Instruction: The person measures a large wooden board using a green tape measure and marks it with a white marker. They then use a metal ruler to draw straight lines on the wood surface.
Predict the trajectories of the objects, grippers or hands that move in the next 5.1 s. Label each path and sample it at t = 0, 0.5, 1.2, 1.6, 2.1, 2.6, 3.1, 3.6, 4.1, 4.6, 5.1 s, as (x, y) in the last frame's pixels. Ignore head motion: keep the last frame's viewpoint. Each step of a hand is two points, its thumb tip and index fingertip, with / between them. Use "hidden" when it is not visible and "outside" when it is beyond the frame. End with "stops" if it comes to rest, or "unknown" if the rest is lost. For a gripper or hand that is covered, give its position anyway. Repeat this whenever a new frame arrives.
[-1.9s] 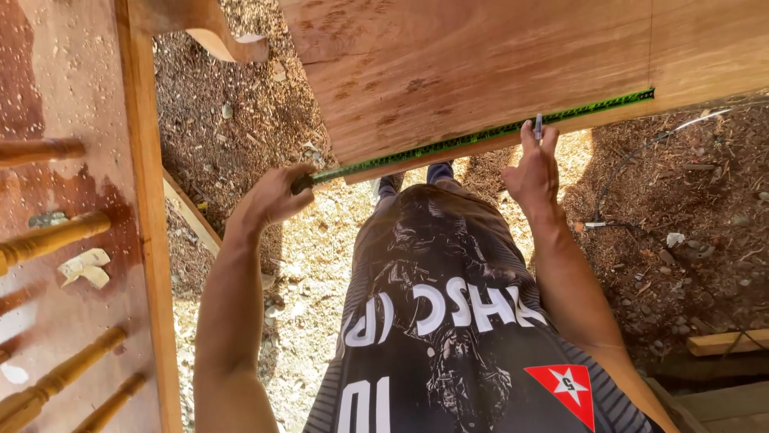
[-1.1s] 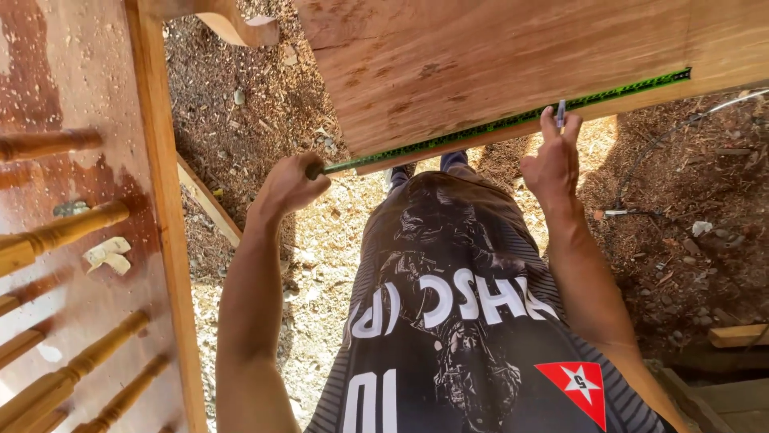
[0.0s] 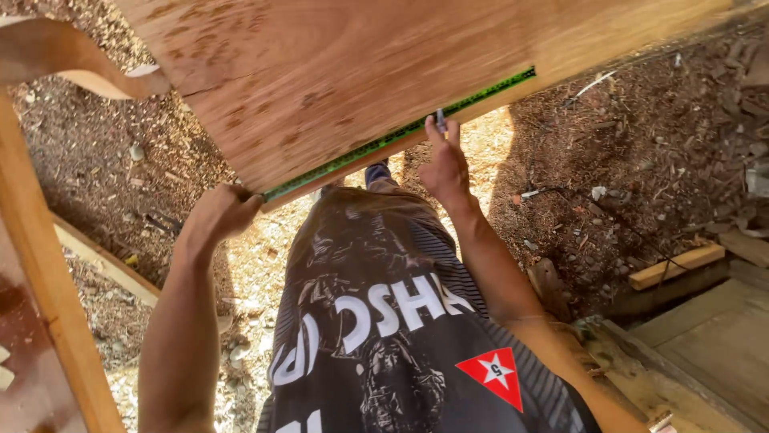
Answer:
green tape measure: (394, 136) (393, 135) (400, 135) (400, 135) (417, 126) (411, 128) (409, 131) (406, 133) (408, 132) (395, 132) (551, 58)
white marker pen: (440, 118) (438, 121) (436, 122) (441, 130) (369, 153) (361, 157) (360, 156) (388, 150) (402, 163) (436, 172) (566, 143)
left hand: (262, 203)/(252, 222) (257, 200)/(251, 206) (261, 197)/(257, 208) (265, 193)/(260, 207) (277, 192)/(266, 198) (275, 196)/(264, 198) (268, 199)/(260, 201) (272, 196)/(259, 202) (273, 194)/(262, 206) (257, 208)/(245, 229) (417, 130)/(404, 134)
right hand: (435, 166)/(428, 120) (435, 166)/(430, 124) (439, 167)/(425, 122) (437, 120)/(430, 124) (341, 170)/(335, 183) (338, 178)/(340, 184) (342, 176)/(343, 182) (363, 164)/(369, 172) (378, 166)/(385, 179) (411, 179)/(407, 191) (538, 145)/(530, 153)

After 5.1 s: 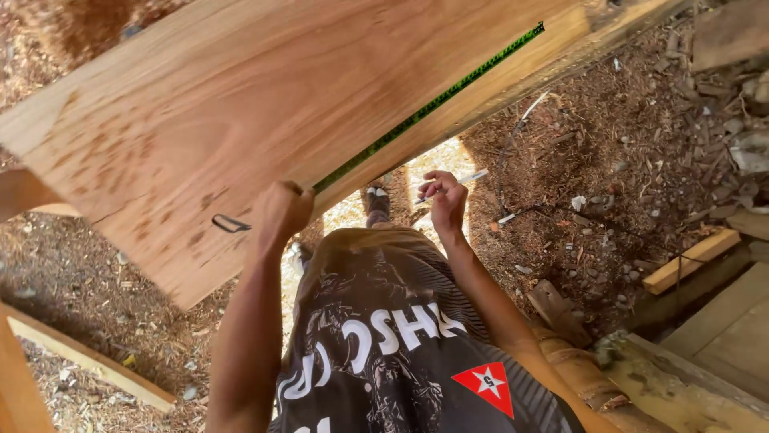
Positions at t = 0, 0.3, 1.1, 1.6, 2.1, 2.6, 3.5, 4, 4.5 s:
green tape measure: (423, 112) (477, 85) (465, 103) (380, 161) (335, 189) (321, 198) (316, 203) (313, 207) (310, 209)
white marker pen: (457, 184) (511, 176) (494, 150) (417, 180) (336, 228) (305, 258) (295, 263) (285, 267) (269, 261)
left hand: (315, 201)/(309, 205) (372, 166)/(364, 176) (334, 199)/(322, 211) (232, 277)/(227, 282) (200, 293)/(195, 300) (188, 297)/(184, 297) stops
right hand: (433, 191)/(426, 200) (486, 181)/(480, 187) (470, 158)/(467, 165) (394, 182)/(394, 195) (324, 248)/(328, 226) (297, 288)/(297, 269) (286, 291)/(291, 274) (269, 294)/(279, 280) (246, 270)/(247, 280)

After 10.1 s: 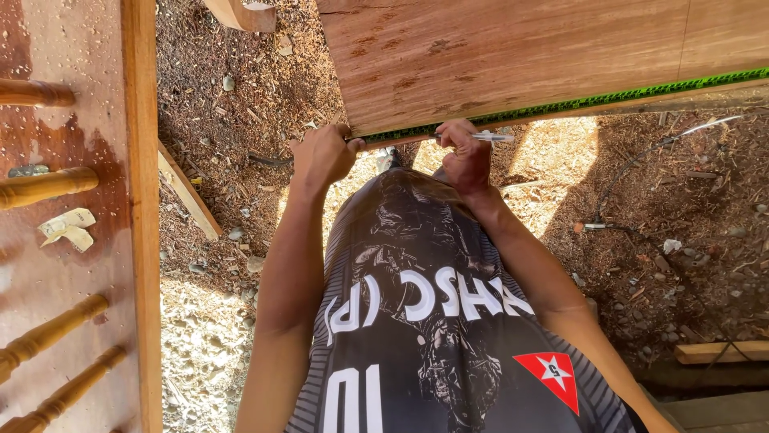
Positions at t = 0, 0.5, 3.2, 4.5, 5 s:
green tape measure: (553, 107) (586, 102) outside (603, 125) (541, 146)
white marker pen: (473, 136) (534, 171) outside (711, 103) hidden
left hand: (363, 142)/(352, 137) (367, 150)/(355, 143) (749, 74)/(715, 78) (294, 198)/(275, 186) (339, 208)/(333, 188)
right hand: (448, 137)/(447, 148) (516, 168)/(513, 178) outside (727, 98)/(729, 88) unknown

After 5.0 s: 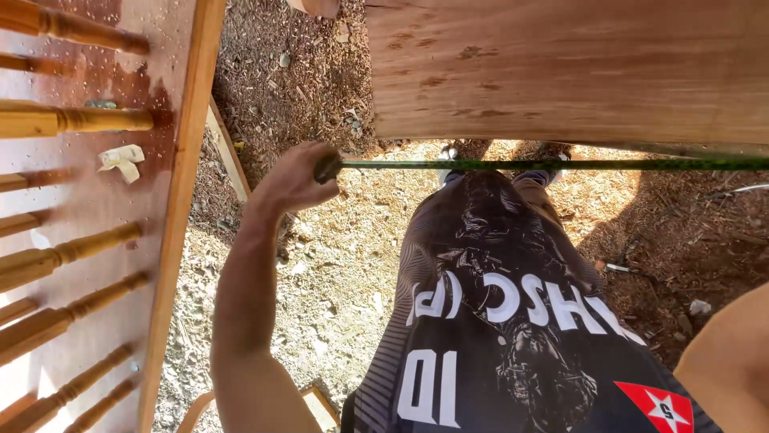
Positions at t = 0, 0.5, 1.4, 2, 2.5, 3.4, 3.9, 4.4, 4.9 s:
green tape measure: (541, 165) (567, 162) (561, 146) (679, 136) (706, 132) (603, 145) (682, 144) (584, 145) (568, 133)
white marker pen: hidden hidden (585, 152) (755, 150) outside outside outside outside outside
left hand: (338, 186)/(338, 168) (343, 177)/(346, 169) (352, 159)/(358, 148) (478, 139)/(480, 145) (468, 139)/(468, 146) (382, 146)/(387, 138) (456, 141)/(460, 136) (381, 145)/(388, 141) (366, 141)/(369, 133)

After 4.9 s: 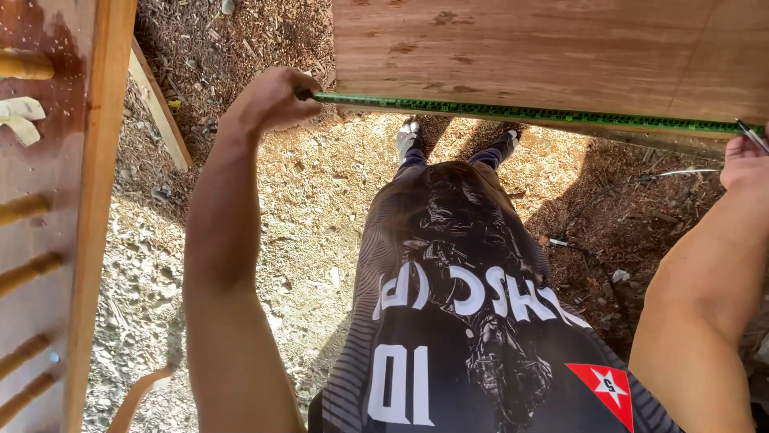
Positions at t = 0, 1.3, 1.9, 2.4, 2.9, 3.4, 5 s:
green tape measure: (529, 113) (480, 107) (487, 103) (492, 104) (553, 125) (584, 134) (571, 109)
white marker pen: (753, 136) (512, 131) (520, 124) (523, 125) (595, 154) (559, 171) hidden
left hand: (319, 110)/(323, 100) (313, 107)/(319, 95) (318, 102)/(320, 94) (324, 107)/(326, 98) (341, 149)/(352, 137) (438, 186)/(446, 168) (325, 113)/(320, 97)
right hand: outside (508, 117)/(490, 103) (511, 109)/(498, 97) (516, 113)/(503, 100) (583, 144)/(576, 125) (537, 186)/(527, 151) (765, 55)/(743, 48)

